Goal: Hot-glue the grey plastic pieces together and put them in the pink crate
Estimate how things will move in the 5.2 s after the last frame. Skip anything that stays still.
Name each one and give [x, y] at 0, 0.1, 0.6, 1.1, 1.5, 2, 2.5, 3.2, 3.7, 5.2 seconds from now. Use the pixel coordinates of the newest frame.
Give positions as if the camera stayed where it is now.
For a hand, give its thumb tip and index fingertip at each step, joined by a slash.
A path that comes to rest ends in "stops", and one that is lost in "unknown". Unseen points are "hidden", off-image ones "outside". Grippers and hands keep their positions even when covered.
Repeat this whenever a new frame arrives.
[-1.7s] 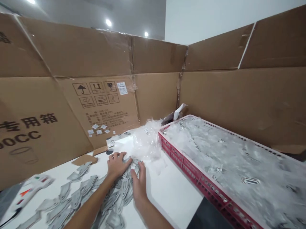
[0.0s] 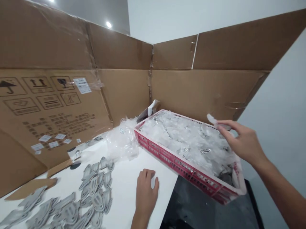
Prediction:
small clear plastic bag: [213, 120] [206, 136] [207, 148] hidden hidden hidden hidden hidden hidden hidden
small clear plastic bag: hidden hidden hidden [165, 133] [166, 123] [160, 132] hidden hidden hidden hidden
left hand: [155, 177]/[156, 174] [155, 178]/[157, 176] [155, 179]/[156, 177] [154, 180]/[156, 179] [151, 181]/[155, 180] [151, 180]/[155, 180] [152, 181]/[155, 180] [152, 181]/[155, 180] stops
right hand: [218, 129]/[215, 127] [212, 142]/[209, 139] [218, 146]/[207, 146] [162, 136]/[159, 131] [171, 124]/[168, 124] [154, 137]/[153, 130] [161, 125]/[161, 125] [165, 125]/[164, 126] [156, 136]/[156, 131] [155, 122]/[156, 117]

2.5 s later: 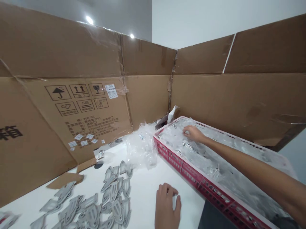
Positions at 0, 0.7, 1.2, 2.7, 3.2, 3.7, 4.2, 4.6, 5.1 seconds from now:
small clear plastic bag: hidden hidden hidden hidden hidden [142, 129] [148, 116] [191, 117] [195, 128]
left hand: [174, 196]/[178, 196] [174, 196]/[178, 196] [173, 198]/[178, 197] [175, 199]/[178, 196] [177, 201]/[179, 198] [180, 198]/[176, 198] unknown
right hand: [184, 133]/[183, 132] [189, 133]/[188, 134] [178, 144]/[177, 138] [176, 128]/[177, 122] [160, 132]/[161, 129] [141, 129]/[144, 128] [148, 119]/[149, 118] [189, 120]/[190, 116] [196, 129]/[199, 130]

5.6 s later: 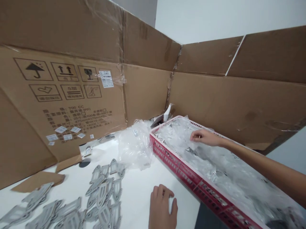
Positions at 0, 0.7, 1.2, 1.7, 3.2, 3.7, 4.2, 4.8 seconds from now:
small clear plastic bag: hidden hidden [141, 127] [176, 106] hidden hidden hidden hidden
small clear plastic bag: hidden hidden hidden hidden [135, 126] [226, 113] [252, 158] [272, 153]
left hand: [169, 199]/[173, 199] [172, 204]/[173, 202] [169, 195]/[170, 199] [168, 198]/[171, 196] unknown
right hand: [193, 138]/[193, 140] [181, 141]/[178, 138] [141, 128]/[143, 125] [177, 107]/[177, 107] [132, 127]/[135, 126] [234, 117]/[233, 118] [245, 149]/[250, 155] [279, 146]/[277, 137]

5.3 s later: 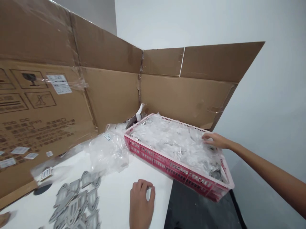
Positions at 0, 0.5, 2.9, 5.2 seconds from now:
left hand: [151, 187]/[153, 188] [150, 190]/[153, 190] [156, 195]/[152, 195] [158, 194]/[154, 192]
right hand: [204, 140]/[203, 140] [194, 122]/[195, 124] [133, 134]/[133, 134] [142, 126]/[144, 128]

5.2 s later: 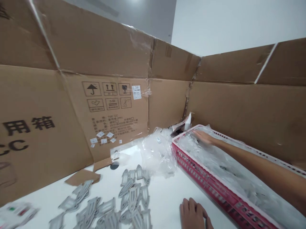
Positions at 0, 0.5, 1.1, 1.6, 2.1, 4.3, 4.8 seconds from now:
bunch of grey plastic pieces: [105, 214] [105, 214] outside outside outside [215, 151] [218, 159]
left hand: [208, 220]/[203, 215] outside/[216, 223] [106, 222]/[91, 215] [134, 207]/[125, 197] [125, 209]/[116, 206] [216, 139]/[215, 137] [171, 168]/[163, 164]
right hand: [193, 133]/[192, 134] [204, 109]/[199, 112] [165, 201]/[158, 197] [149, 208]/[144, 205] outside/[163, 216] [223, 125]/[227, 125] [226, 120]/[225, 121]

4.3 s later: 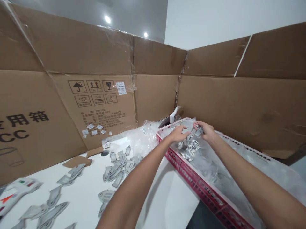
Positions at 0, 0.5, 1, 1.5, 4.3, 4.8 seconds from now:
bunch of grey plastic pieces: [190, 142] [190, 150] stops
bunch of grey plastic pieces: [122, 166] [122, 166] [127, 169] [129, 167] [219, 154] [216, 159]
left hand: [189, 132]/[190, 130] [145, 156]/[140, 152] [121, 168]/[113, 161] [129, 167]/[128, 161] [221, 159]/[218, 151] [126, 166]/[127, 168]
right hand: [198, 119]/[201, 119] [196, 114]/[194, 115] [135, 170]/[139, 164] [133, 163]/[136, 158] [233, 137]/[232, 135] [150, 178]/[148, 178]

